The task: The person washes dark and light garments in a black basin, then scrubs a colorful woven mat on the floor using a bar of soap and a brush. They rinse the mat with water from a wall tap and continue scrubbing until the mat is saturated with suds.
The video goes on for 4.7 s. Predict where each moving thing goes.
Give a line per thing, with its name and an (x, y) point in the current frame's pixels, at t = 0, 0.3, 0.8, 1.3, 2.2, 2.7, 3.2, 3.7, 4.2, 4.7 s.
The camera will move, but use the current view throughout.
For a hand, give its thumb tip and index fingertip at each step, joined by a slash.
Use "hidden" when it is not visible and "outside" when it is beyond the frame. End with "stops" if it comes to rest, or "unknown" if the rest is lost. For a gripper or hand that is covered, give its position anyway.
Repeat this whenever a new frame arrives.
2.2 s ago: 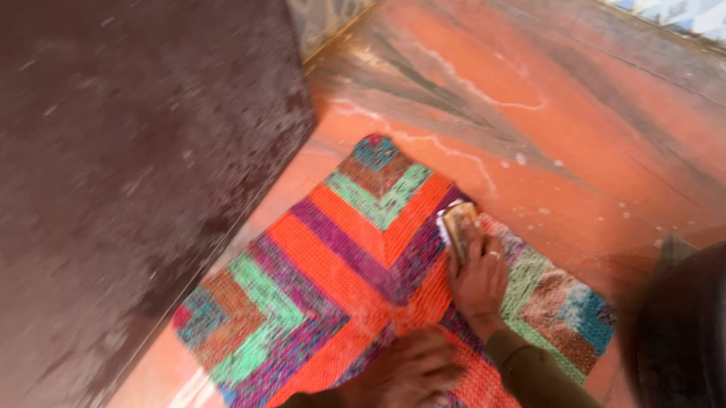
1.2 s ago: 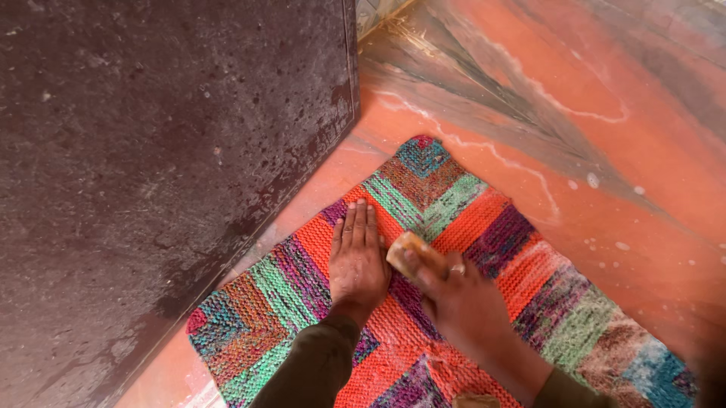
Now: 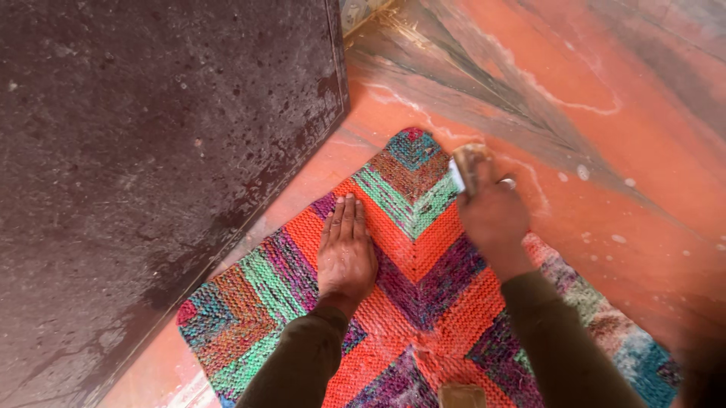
wooden scrub brush: (471, 172) (408, 228) (407, 252) (374, 169) (426, 239) (390, 211) (424, 134) (467, 185) (394, 315) (425, 360)
left hand: (366, 232)/(355, 198) (366, 234)/(354, 198) (363, 232)/(351, 197) (365, 233)/(353, 197) (371, 235)/(358, 195) (370, 232)/(355, 195) (375, 233)/(362, 198) (374, 230)/(360, 196) (389, 376)/(376, 307) (411, 327)/(444, 290)
right hand: (462, 195)/(480, 160) (419, 252)/(420, 222) (417, 286)/(412, 241) (377, 200)/(374, 162) (435, 272)/(422, 220) (393, 238)/(387, 194) (412, 163)/(430, 126) (459, 205)/(480, 170) (399, 329)/(422, 298) outside/(492, 375)

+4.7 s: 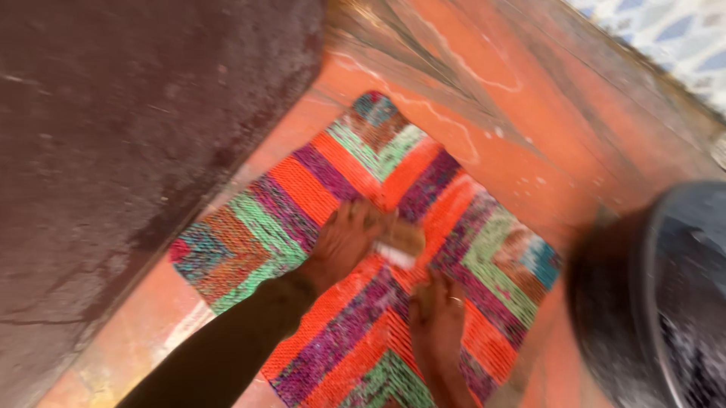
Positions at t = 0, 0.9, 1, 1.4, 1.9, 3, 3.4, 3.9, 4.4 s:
wooden scrub brush: (396, 239) (397, 232) (397, 232) (397, 232) (387, 200) (383, 178) (376, 187) (372, 186) (355, 224)
colorful woven mat: (386, 258) (382, 262) (378, 266) (400, 262) (382, 249) stops
left hand: (369, 246)/(394, 213) (370, 303)/(376, 287) (366, 305)/(371, 288) (348, 307)/(352, 296) (304, 303)/(308, 292) (300, 270)/(303, 248) (274, 229)/(265, 204) (316, 263)/(325, 254) (291, 299)/(290, 295)
right hand: (416, 295)/(432, 267) (471, 355)/(485, 371) (483, 361)/(504, 368) (528, 320)/(555, 309) (385, 242)/(389, 196) (392, 204)/(407, 166) (383, 210)/(405, 170) (380, 211)/(403, 170) (361, 253)/(378, 214)

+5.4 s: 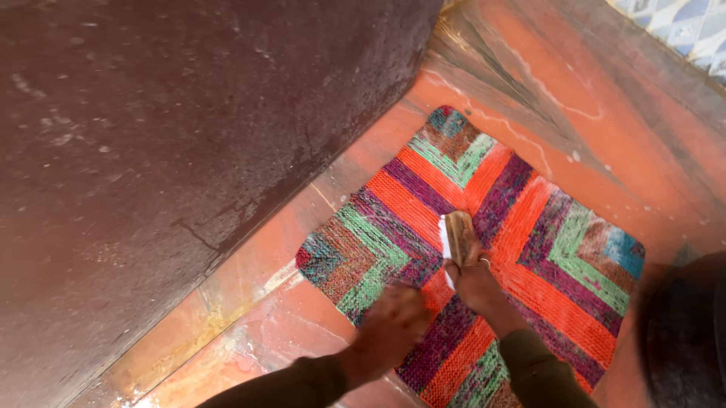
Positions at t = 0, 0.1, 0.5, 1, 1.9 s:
wooden scrub brush: (458, 239) (460, 241) (425, 251) (342, 249) (332, 251)
left hand: (416, 329)/(421, 311) (450, 351)/(463, 332) (342, 250)/(331, 215) (311, 258)/(311, 221) (297, 251)/(299, 226)
right hand: (449, 260)/(475, 229) (450, 261)/(473, 228) (411, 274)/(430, 256) (353, 272)/(354, 238) (347, 273)/(345, 236)

